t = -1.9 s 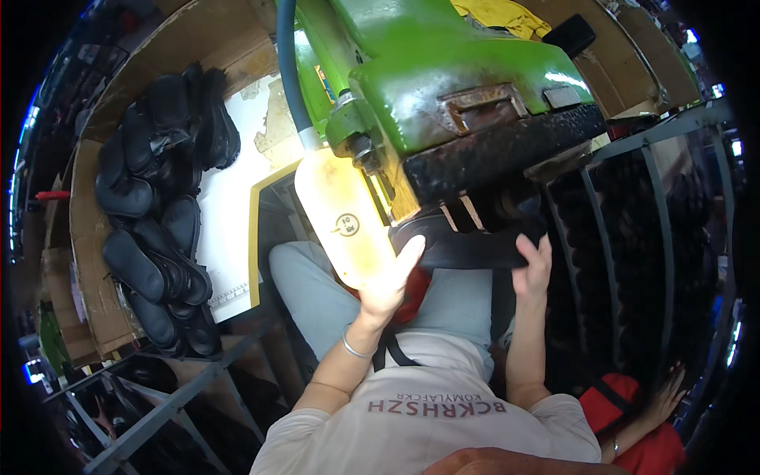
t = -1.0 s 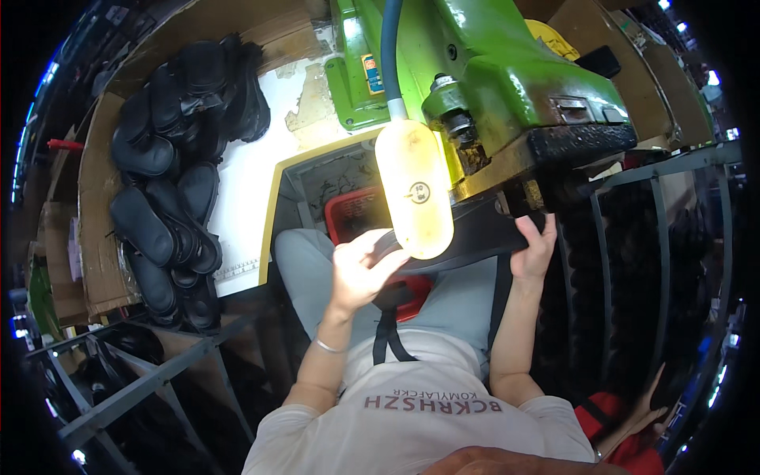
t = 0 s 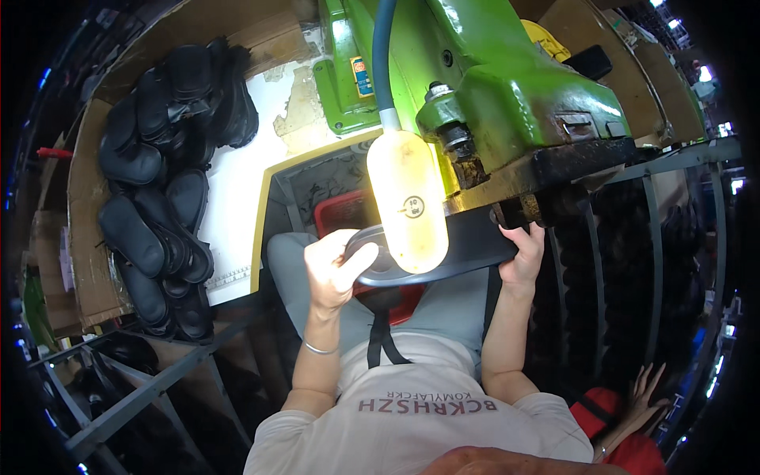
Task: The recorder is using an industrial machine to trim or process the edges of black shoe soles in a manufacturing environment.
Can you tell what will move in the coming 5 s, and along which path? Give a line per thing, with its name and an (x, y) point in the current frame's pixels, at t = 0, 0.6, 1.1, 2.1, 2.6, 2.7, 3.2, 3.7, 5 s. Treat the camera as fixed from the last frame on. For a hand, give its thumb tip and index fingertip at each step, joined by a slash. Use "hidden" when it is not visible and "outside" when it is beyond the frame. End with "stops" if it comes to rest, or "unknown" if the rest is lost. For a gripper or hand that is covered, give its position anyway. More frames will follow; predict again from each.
black shoe sole: (439, 249) (417, 274) (472, 270) (451, 245) (385, 250) (460, 231) (417, 250) (420, 270) hidden
black shoe sole: (132, 235) (132, 235) (132, 235) (132, 235) (132, 235) (132, 235) (132, 235) (132, 235) (372, 274)
left hand: (371, 250)/(370, 236) (412, 254)/(409, 236) (414, 253)/(409, 237) (378, 239)/(373, 220) (351, 268)/(343, 259) (391, 254)/(384, 240) (317, 252)/(307, 233) (394, 307)/(383, 301) (335, 263)/(286, 236)
right hand: (505, 226)/(513, 194) (424, 230)/(433, 195) (520, 292)/(523, 273) (521, 187)/(519, 165) (467, 217)/(477, 193) (519, 199)/(524, 184) (470, 220)/(472, 203) (425, 228)/(441, 222) (431, 271)/(421, 237)

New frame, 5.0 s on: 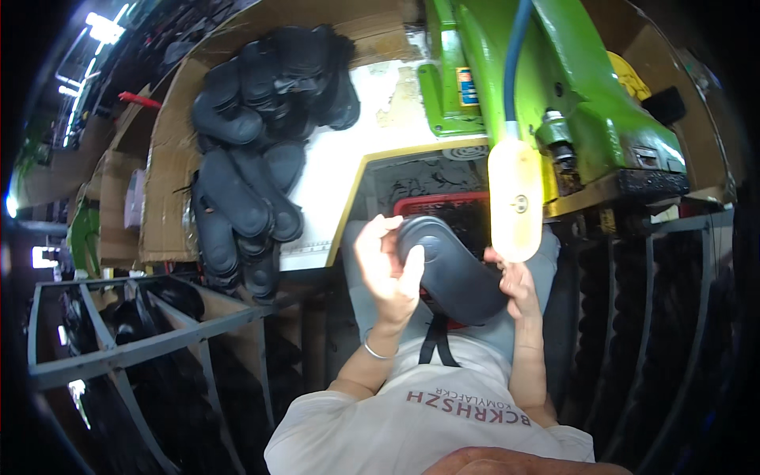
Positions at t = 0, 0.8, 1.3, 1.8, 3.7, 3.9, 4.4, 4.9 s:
black shoe sole: (451, 271) (531, 287) (577, 251) (498, 253) (532, 286) (538, 294) (532, 256) (492, 281)
left hand: (421, 253)/(381, 218) (497, 251)/(476, 205) (511, 255)/(508, 239) (432, 254)/(424, 231) (520, 248)/(518, 238) (503, 262)/(501, 252) (471, 250)/(463, 233) (439, 301)/(430, 293)
right hand: (501, 283)/(498, 250) (517, 336)/(521, 311) (623, 232)/(632, 217) (566, 234)/(575, 205) (494, 320)/(500, 299) (526, 338)/(531, 321) (589, 242)/(586, 229) (515, 242)/(542, 209)

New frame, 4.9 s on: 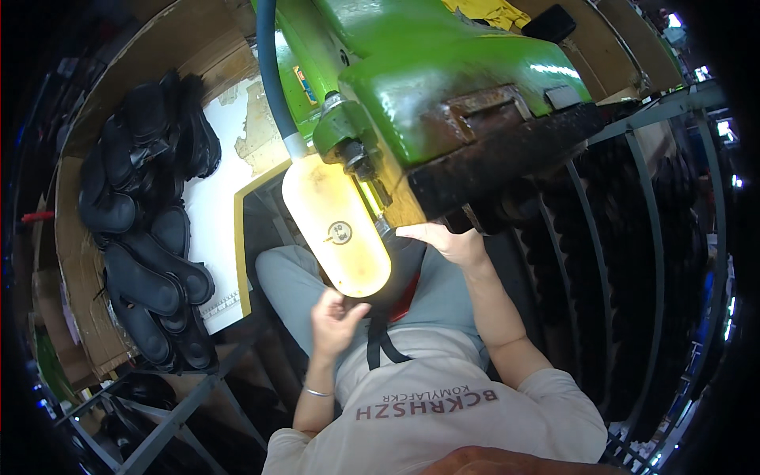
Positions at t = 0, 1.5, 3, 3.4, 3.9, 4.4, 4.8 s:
black shoe sole: (145, 277) (284, 312) (380, 270) (400, 281) (437, 269) (430, 243) (412, 247)
left hand: (363, 307)/(350, 303) (317, 330)/(269, 296) (327, 302)/(319, 289) (396, 237)/(395, 226) (395, 259)/(381, 238) (393, 250)/(379, 230) (362, 251)/(355, 230)
right hand: (405, 229)/(421, 185) (427, 234)/(391, 233) (436, 229)/(435, 197) (421, 229)/(426, 208) (490, 294)/(487, 281) (517, 193)/(516, 183) (506, 166)/(500, 164)

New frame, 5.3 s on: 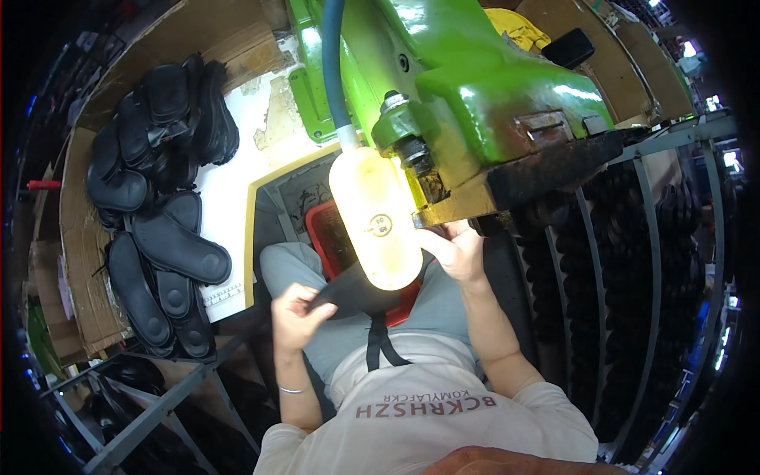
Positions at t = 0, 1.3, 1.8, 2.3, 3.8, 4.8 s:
black shoe sole: (368, 289) (569, 134) (566, 129) hidden hidden hidden
black shoe sole: (180, 248) (180, 246) (200, 253) (409, 290) (399, 281) (459, 286)
left hand: (332, 305)/(317, 298) (217, 261)/(189, 273) (200, 308)/(171, 318) (391, 255)/(382, 236) (383, 266)/(378, 250) (397, 262)/(392, 257)
right hand: (417, 234)/(418, 206) (608, 187)/(621, 186) (561, 150)/(574, 157) (420, 301)/(414, 279) (409, 232)/(413, 209) (500, 315)/(500, 287)

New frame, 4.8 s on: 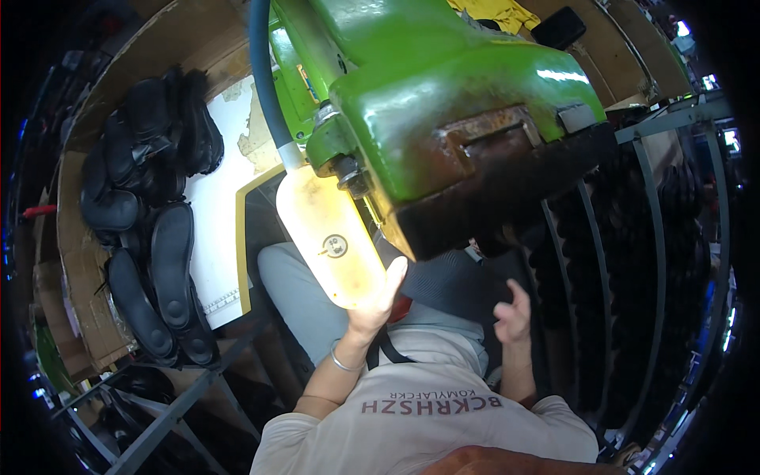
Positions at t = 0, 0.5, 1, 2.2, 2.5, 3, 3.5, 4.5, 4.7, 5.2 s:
black shoe sole: (451, 285) (457, 243) (451, 240) (422, 241) (434, 239) (357, 298) (409, 260) (437, 242) (405, 255) (361, 270)
left hand: (388, 262)/(383, 256) (408, 244)/(399, 236) (399, 241)/(391, 231) (364, 272)/(355, 263) (379, 244)/(375, 230) (313, 302)/(305, 297) (405, 253)/(399, 235) (373, 249)/(364, 234) (327, 277)/(314, 255) (329, 303)/(317, 297)
right hand: (499, 309)/(498, 280) (531, 206)/(532, 189) (526, 200)/(524, 182) (490, 179)/(495, 159) (512, 152)/(509, 134) (400, 232)/(411, 194) (432, 242)/(445, 213) (513, 201)/(520, 184) (464, 202)/(477, 183) (392, 239)/(410, 199)

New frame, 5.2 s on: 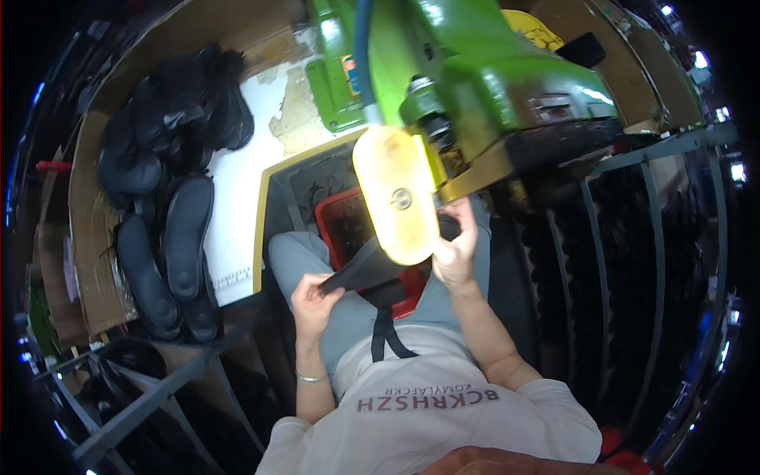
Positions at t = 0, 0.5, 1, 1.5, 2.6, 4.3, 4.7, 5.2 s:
black shoe sole: (380, 258) (422, 240) (442, 251) (594, 149) hidden hidden hidden hidden
black shoe sole: (188, 237) (188, 237) (188, 237) (188, 237) (188, 237) (469, 236) (402, 250) (422, 262)
left hand: (342, 289)/(331, 282) (366, 264)/(360, 252) (436, 218)/(426, 215) (481, 301)/(520, 319) (195, 310)/(156, 293) (417, 234)/(409, 225) (340, 272)/(333, 250) (415, 229)/(410, 211)
right hand: (417, 228)/(436, 192) (460, 233)/(473, 216) (432, 268)/(439, 242) (575, 191)/(576, 183) (566, 178)/(577, 177) (520, 226)/(531, 203) (460, 227)/(466, 192) (422, 263)/(424, 237)

